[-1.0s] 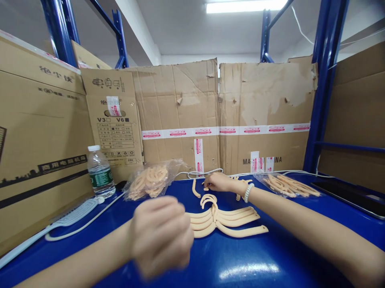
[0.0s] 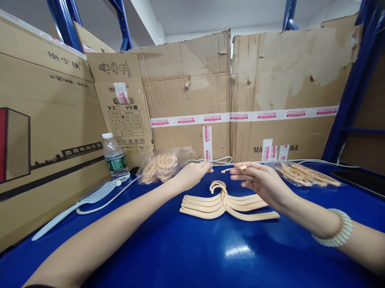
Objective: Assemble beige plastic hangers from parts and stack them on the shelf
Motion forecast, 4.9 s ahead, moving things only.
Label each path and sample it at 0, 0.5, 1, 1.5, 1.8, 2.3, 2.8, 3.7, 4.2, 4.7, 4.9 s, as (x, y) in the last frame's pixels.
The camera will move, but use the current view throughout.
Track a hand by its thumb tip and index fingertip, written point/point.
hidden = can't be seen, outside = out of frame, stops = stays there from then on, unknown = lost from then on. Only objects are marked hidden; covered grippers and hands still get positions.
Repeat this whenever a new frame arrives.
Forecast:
beige plastic hanger hook: (233, 169) (228, 176) (234, 180) (229, 190) (232, 190) (234, 192) (232, 199) (213, 191) stops
beige plastic hanger arm: (211, 170) (216, 178) (207, 196) (201, 208) (205, 214) (206, 213) (205, 207) (200, 199) (196, 197) stops
beige plastic hanger arm: hidden hidden hidden hidden hidden hidden hidden (239, 173) (240, 173) (232, 176) (221, 184)
left hand: (202, 172)/(210, 172) (218, 199)/(221, 200) (220, 212)/(208, 197) (217, 213)/(209, 217) (218, 216)/(214, 223) (220, 217)/(216, 224) (221, 219)/(214, 219) (227, 221)/(218, 213) (225, 214)/(223, 210) (227, 221)/(222, 214) (227, 221)/(223, 216)
right hand: (240, 168)/(235, 166) (232, 187)/(231, 183) (230, 205)/(230, 197) (228, 206)/(230, 209) (228, 207)/(230, 208) (227, 207)/(232, 207) (226, 214)/(229, 214) (243, 185)/(237, 185) (246, 184)/(244, 187) (244, 171)/(241, 172) (234, 187)/(233, 185)

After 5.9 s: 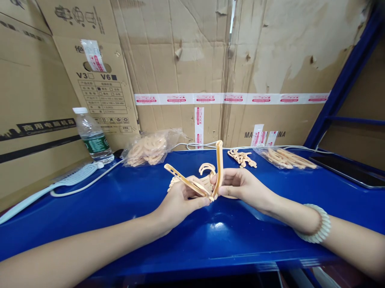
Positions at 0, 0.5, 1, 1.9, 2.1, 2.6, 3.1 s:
beige plastic hanger hook: (197, 181) (202, 181) (209, 170) (208, 145) (209, 153) (211, 176) (210, 180)
beige plastic hanger arm: (187, 182) (188, 180) (187, 175) (183, 160) (187, 171) (193, 200) (197, 203)
beige plastic hanger arm: (220, 170) (225, 172) (230, 171) (228, 162) (231, 170) (236, 198) (240, 201)
left hand: (215, 201)/(206, 195) (213, 201)/(207, 192) (211, 196)/(203, 190) (180, 162)/(181, 157) (179, 172)/(177, 168) (177, 199)/(176, 198) (177, 199)/(181, 200)
right hand: (216, 193)/(211, 184) (215, 201)/(213, 190) (212, 197)/(216, 189) (242, 163)/(243, 159) (243, 170)/(245, 166) (256, 201)/(259, 189) (243, 199)/(230, 177)

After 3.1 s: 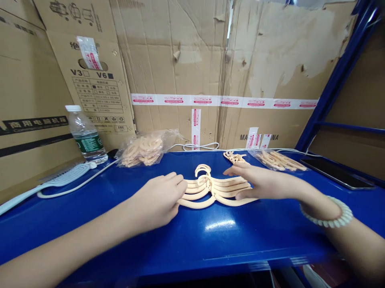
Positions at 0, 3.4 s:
beige plastic hanger hook: (206, 181) (197, 155)
beige plastic hanger arm: (192, 204) (183, 173)
beige plastic hanger: (212, 190) (201, 162)
stack of beige plastic hangers: (212, 183) (200, 158)
right hand: (237, 199)/(226, 178) (207, 168)/(208, 159)

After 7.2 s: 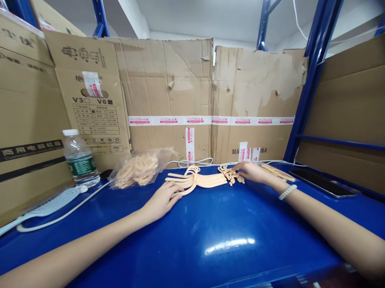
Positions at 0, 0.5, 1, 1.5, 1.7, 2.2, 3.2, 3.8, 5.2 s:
beige plastic hanger hook: (192, 171) (192, 171) (187, 160) (187, 163) (187, 163) (188, 165) (189, 165) (187, 164) (194, 194)
beige plastic hanger arm: (183, 192) (184, 190) (182, 186) (181, 187) (181, 187) (182, 188) (182, 188) (178, 186) (173, 212)
beige plastic hanger arm: (212, 184) (212, 184) (211, 181) (211, 183) (211, 183) (211, 185) (211, 186) (212, 181) (218, 207)
small beige hanger end clip: hidden (231, 171) (228, 169) (231, 165) (231, 166) (230, 169) (230, 170) (232, 162) (249, 202)
left hand: (181, 194)/(185, 192) (180, 192)/(188, 189) (177, 190)/(182, 190) (175, 189)/(180, 191) (175, 189)/(180, 190) (175, 190)/(180, 191) (174, 191)/(183, 189) (178, 190)/(182, 187) (174, 196)/(174, 199)
right hand: (238, 172)/(231, 171) (232, 170)/(230, 172) (229, 165)/(226, 167) (224, 178)/(225, 174) (224, 179)/(226, 178) (224, 180)/(226, 179) (219, 186)/(227, 181) (227, 171)/(224, 170) (240, 189)/(244, 190)

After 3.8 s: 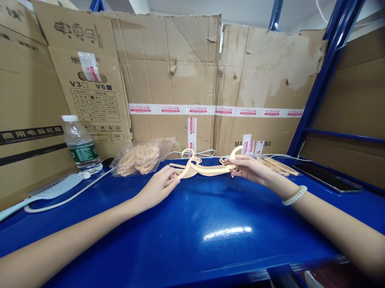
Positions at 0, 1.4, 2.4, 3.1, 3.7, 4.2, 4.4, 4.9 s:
beige plastic hanger hook: (189, 154) (195, 184) stops
beige plastic hanger arm: (179, 176) (174, 201) stops
beige plastic hanger arm: (213, 172) (218, 198) stops
beige plastic hanger: (197, 171) (197, 171) (197, 171) (197, 171) (197, 171) (196, 174) (194, 169) (189, 156)
small beige hanger end clip: (235, 154) (250, 193) stops
small beige hanger end clip: hidden hidden hidden (237, 165) (237, 164) (241, 156) (241, 153) (235, 156)
left hand: (179, 179)/(183, 177) (175, 185)/(175, 188) (170, 178)/(176, 178) (170, 180)/(176, 179) (170, 180)/(176, 179) (174, 181)/(177, 181) (172, 180)/(172, 180) (172, 177)/(172, 176)
right hand: (229, 162)/(226, 161) (242, 180)/(246, 182) (237, 171)/(234, 170) (235, 168)/(233, 170) (235, 165)/(233, 166) (244, 149)/(243, 150) (241, 149)/(241, 150) (234, 153)/(235, 154)

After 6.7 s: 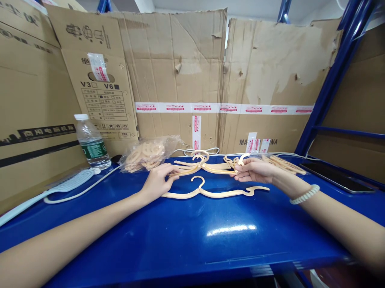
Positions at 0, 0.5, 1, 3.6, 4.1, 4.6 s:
beige plastic hanger: (201, 165) (201, 164) (200, 163) (198, 189) stops
small beige hanger end clip: (242, 158) (244, 154) (246, 152) (256, 192) (260, 196) (260, 196)
left hand: (177, 175)/(180, 174) (177, 174)/(179, 173) (179, 176)/(183, 174) (182, 202)/(185, 199) (189, 200)/(197, 197) (188, 200)/(197, 197)
right hand: (232, 169)/(236, 169) (231, 166)/(236, 164) (228, 162)/(236, 162) unknown

